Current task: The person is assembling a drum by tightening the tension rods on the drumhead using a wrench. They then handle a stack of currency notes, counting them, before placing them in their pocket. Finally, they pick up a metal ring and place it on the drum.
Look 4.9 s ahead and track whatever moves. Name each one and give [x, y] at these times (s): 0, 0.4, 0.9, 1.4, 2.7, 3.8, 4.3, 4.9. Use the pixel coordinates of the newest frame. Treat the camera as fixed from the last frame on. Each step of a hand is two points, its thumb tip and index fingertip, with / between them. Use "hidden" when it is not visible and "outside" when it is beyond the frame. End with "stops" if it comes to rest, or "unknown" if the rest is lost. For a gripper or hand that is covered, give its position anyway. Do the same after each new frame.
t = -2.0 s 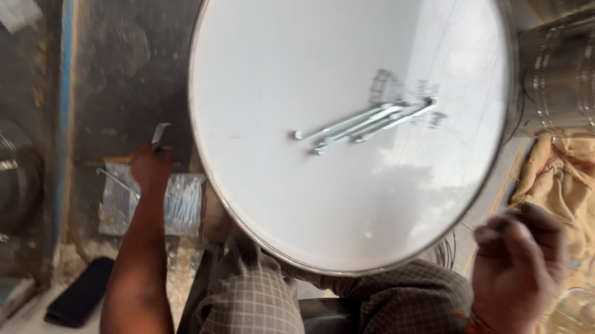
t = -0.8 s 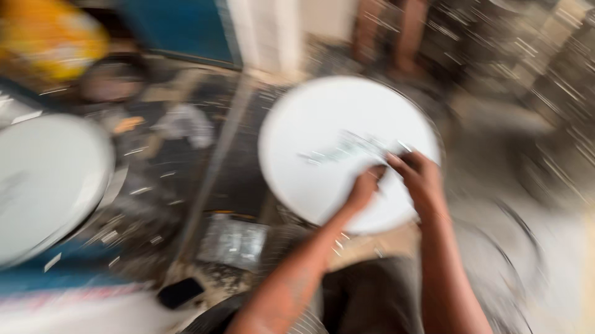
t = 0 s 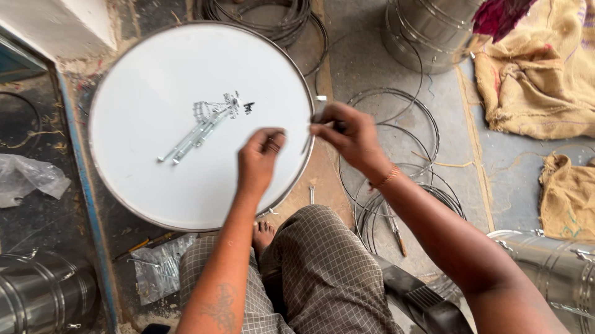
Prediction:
silver hooked tension rod: [314, 122] [325, 141] [310, 150] [310, 151] hidden hidden hidden hidden
left hand: [280, 134]/[282, 132] [272, 128]/[273, 130] [292, 142]/[289, 139] [313, 149]/[307, 142] [316, 135]/[312, 133] [319, 131]/[314, 123] stops
right hand: [313, 131]/[319, 127] [322, 146]/[327, 144] [309, 156]/[313, 151] [318, 171]/[316, 166] [309, 149]/[314, 138] [304, 145]/[313, 141] [305, 144]/[314, 134] [307, 147]/[318, 141]

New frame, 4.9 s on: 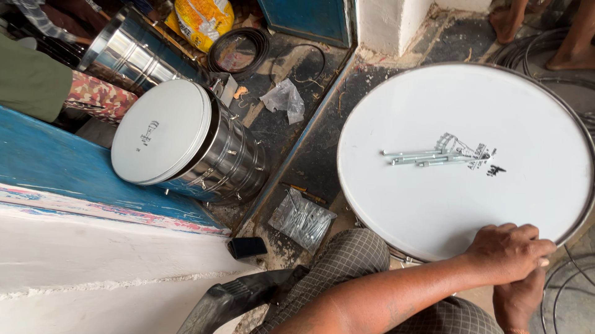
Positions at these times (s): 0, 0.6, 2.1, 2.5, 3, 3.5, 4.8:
left hand: [548, 263]/[547, 252] [544, 267]/[546, 253] [544, 272]/[542, 261] [546, 270]/[542, 260] [532, 276]/[529, 268] [530, 273]/[524, 266] [456, 185]/[453, 181]
right hand: [499, 259]/[516, 265] [522, 269]/[535, 274] [514, 275]/[522, 282] [505, 273]/[514, 274] [491, 280]/[501, 280] [492, 278]/[499, 280] [483, 212]/[486, 198]

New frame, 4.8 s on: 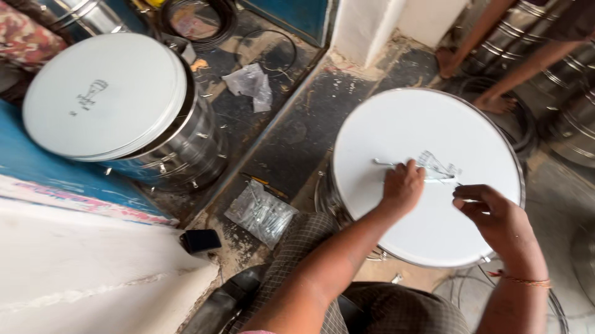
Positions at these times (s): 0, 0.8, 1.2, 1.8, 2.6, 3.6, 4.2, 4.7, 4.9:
silver hooked tension rod: [430, 179] [439, 155] [428, 152] [400, 144] [421, 154] [434, 165] [417, 183] [401, 156] [422, 186]
left hand: [418, 177]/[416, 174] [441, 177]/[433, 178] [432, 164]/[421, 167] [414, 160]/[408, 162] [433, 167]/[423, 168] [439, 180]/[418, 178] [423, 185]/[406, 184] [410, 174]/[399, 172] [416, 195]/[414, 188]
right hand: [458, 203]/[458, 191] [437, 179]/[437, 177] [421, 184]/[432, 178] [418, 194]/[423, 176] [430, 191]/[436, 176] [416, 194]/[423, 193] [401, 203]/[409, 198] [408, 194]/[415, 195] [421, 190]/[422, 188]

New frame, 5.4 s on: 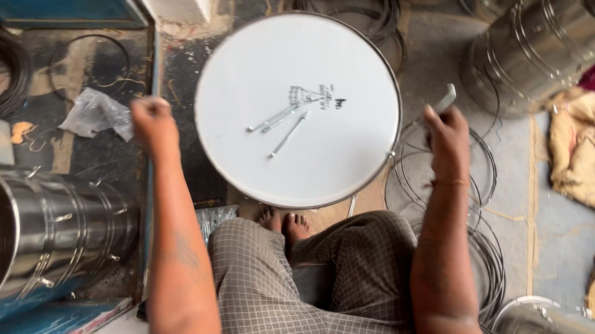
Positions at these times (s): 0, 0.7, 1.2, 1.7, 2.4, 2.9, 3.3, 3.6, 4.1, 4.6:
steel drum with white printed drumhead: [297, 109] [294, 100] [270, 81] [268, 83] [274, 79] [274, 83] [281, 83] [281, 87] [280, 81] [280, 89]
silver hooked tension rod: [443, 102] [405, 141] [391, 63] [376, 131] [370, 131] [365, 132] [367, 130] [372, 136] [371, 153] hidden
left hand: [168, 102]/[163, 105] [213, 140]/[209, 139] [220, 182]/[222, 181] [174, 101]/[174, 109] [173, 99]/[173, 106] [171, 103]/[170, 108] [175, 100]/[172, 103] [180, 103]/[176, 108] [180, 98]/[183, 108] [198, 147]/[199, 150]
right hand: [426, 111]/[428, 121] [389, 144]/[384, 144] [381, 75]/[384, 78] [371, 130]/[383, 133] [361, 135]/[373, 133] [359, 139]/[368, 136] [361, 139]/[366, 131] [367, 141]/[373, 134] [368, 152]/[369, 156] [363, 115]/[361, 109]

